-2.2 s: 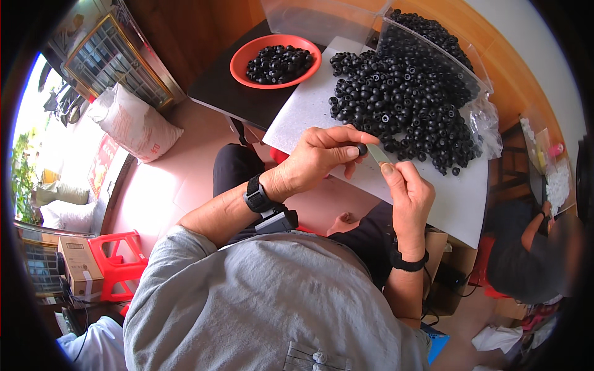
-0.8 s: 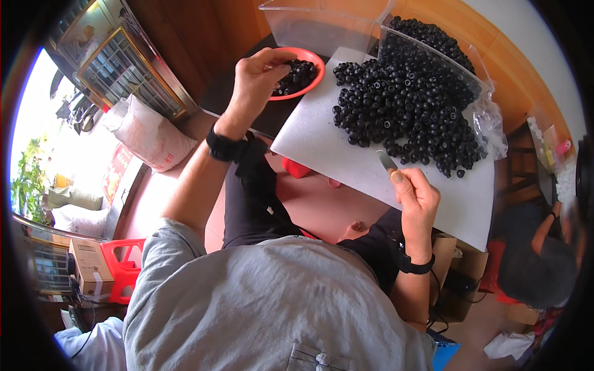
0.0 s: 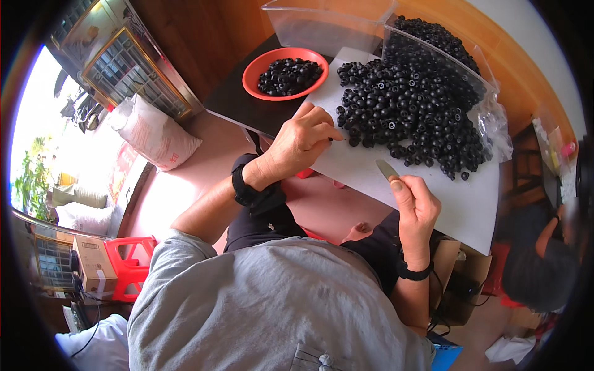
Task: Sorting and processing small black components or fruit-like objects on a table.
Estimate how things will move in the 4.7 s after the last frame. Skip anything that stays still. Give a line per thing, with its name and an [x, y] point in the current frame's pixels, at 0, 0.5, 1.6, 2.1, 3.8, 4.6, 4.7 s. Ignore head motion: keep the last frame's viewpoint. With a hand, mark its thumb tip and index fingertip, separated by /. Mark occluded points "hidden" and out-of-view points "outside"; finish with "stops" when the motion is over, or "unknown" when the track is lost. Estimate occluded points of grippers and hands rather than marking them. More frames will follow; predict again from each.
small metal knife: [388, 172] [401, 159] [392, 160] [391, 167] [383, 165] stops
small black plastic knob: [331, 138] hidden [362, 147] [369, 155] [366, 156] hidden hidden
left hand: [331, 144]/[340, 134] [328, 135]/[328, 131] [355, 148]/[362, 147] [364, 153]/[376, 148] [362, 157]/[377, 149] [355, 144]/[351, 135] [354, 144]/[352, 135]
right hand: [394, 179]/[396, 184] [406, 181]/[396, 166] [398, 164]/[404, 176] [395, 169]/[399, 184] [390, 170]/[397, 183] stops

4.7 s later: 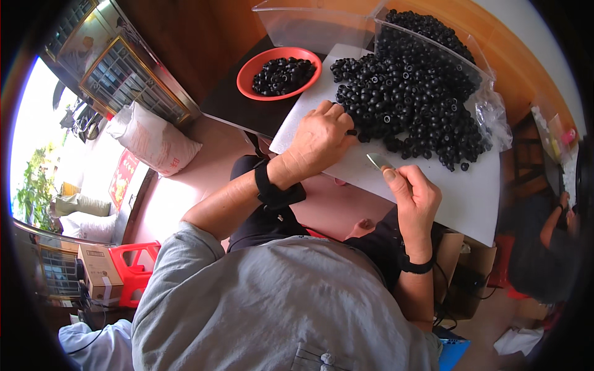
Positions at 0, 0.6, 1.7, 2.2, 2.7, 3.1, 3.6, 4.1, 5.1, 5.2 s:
small black plastic knob: [352, 133] [339, 132] [365, 154] [367, 155] [366, 156] [364, 156] [365, 157] [364, 158] hidden hidden
left hand: [350, 139]/[347, 131] [331, 134]/[336, 127] [362, 155]/[377, 144] [361, 157]/[377, 146] [361, 156]/[375, 150] [360, 158]/[375, 147] [360, 158]/[375, 148] [360, 158]/[373, 151] [367, 138]/[365, 128] [369, 139]/[366, 130]

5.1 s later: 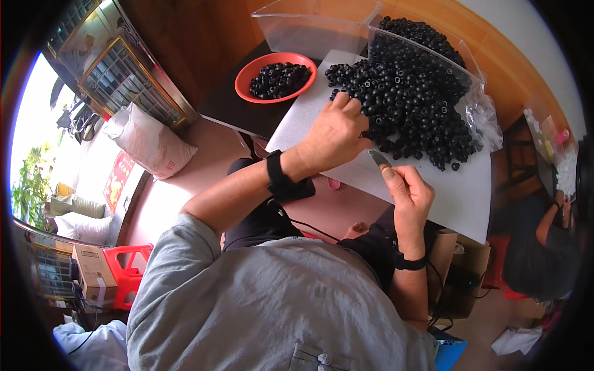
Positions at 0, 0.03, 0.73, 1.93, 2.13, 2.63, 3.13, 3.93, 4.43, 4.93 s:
small metal knife: [381, 160] [380, 161] [381, 162] [375, 161] [375, 161] [372, 163] [368, 169] [371, 167] [371, 165] [373, 163]
small black plastic knob: [366, 136] [366, 136] [349, 158] [359, 157] [358, 158] [356, 160] [358, 156] hidden hidden hidden
small black plastic knob: hidden hidden [352, 137] [352, 137] [352, 137] [352, 137] [352, 137] hidden hidden [355, 149]
left hand: [361, 140]/[358, 130] [362, 140]/[360, 132] [343, 162]/[351, 152] [354, 155]/[369, 149] [353, 155]/[368, 150] [351, 156]/[366, 152] [351, 154]/[366, 152] [348, 137]/[348, 129] [344, 143]/[344, 138] [351, 144]/[362, 145]

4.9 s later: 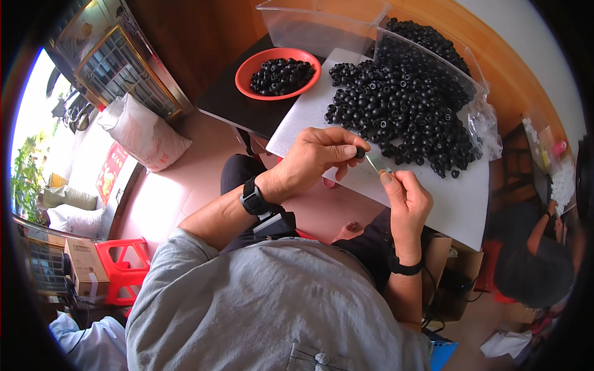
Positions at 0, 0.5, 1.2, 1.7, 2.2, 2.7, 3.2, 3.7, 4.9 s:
left hand: [355, 148]/[366, 149] [358, 156]/[369, 154] [357, 156]/[372, 152] [358, 156]/[371, 153] [356, 156]/[370, 153] [355, 157]/[370, 152] [355, 158]/[369, 152] [308, 92]/[311, 78] [316, 129]/[319, 120]

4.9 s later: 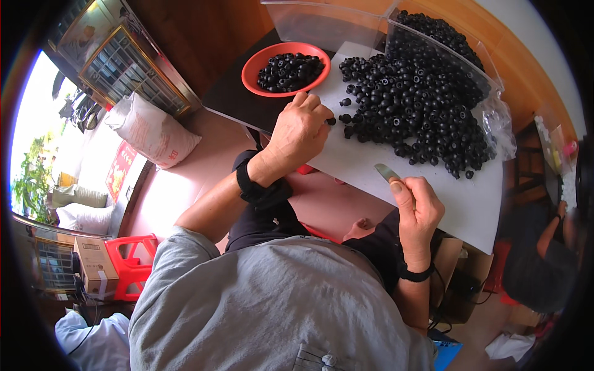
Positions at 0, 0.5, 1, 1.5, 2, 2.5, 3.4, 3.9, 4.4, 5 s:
small metal knife: [387, 173] [382, 170] [408, 178] [401, 161] [394, 163] [395, 164] [392, 167] [396, 167] [393, 168] [402, 165]
small black plastic knob: [331, 122] [336, 119] [329, 128] [382, 156] stops
left hand: [327, 127]/[329, 117] [329, 124]/[332, 118] [326, 132]/[332, 122] [378, 155]/[390, 152] stops
right hand: [394, 181]/[402, 187] [389, 182]/[396, 181] [418, 194]/[415, 179] [405, 166]/[407, 179] [399, 169]/[406, 183] [399, 170]/[406, 183] [395, 172]/[404, 187] [400, 172]/[407, 184] [397, 173]/[406, 188] [404, 173]/[407, 186]

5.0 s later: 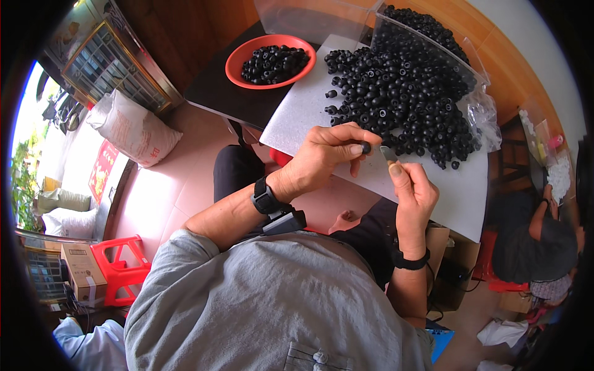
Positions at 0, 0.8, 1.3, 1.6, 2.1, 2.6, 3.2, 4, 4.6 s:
small black plastic knob: [365, 147] [367, 152] [361, 143] [285, 50] hidden hidden hidden hidden hidden
small black plastic knob: [331, 110] [331, 110] [331, 110] [331, 110] [333, 117] [336, 136] [366, 150] stops
left hand: [364, 149]/[377, 142] [363, 153]/[378, 147] [356, 147]/[369, 139] [282, 56]/[288, 44] [329, 121]/[330, 112] [331, 138]/[337, 131] [358, 151]/[368, 150] [362, 153]/[379, 146] [362, 154]/[380, 147]

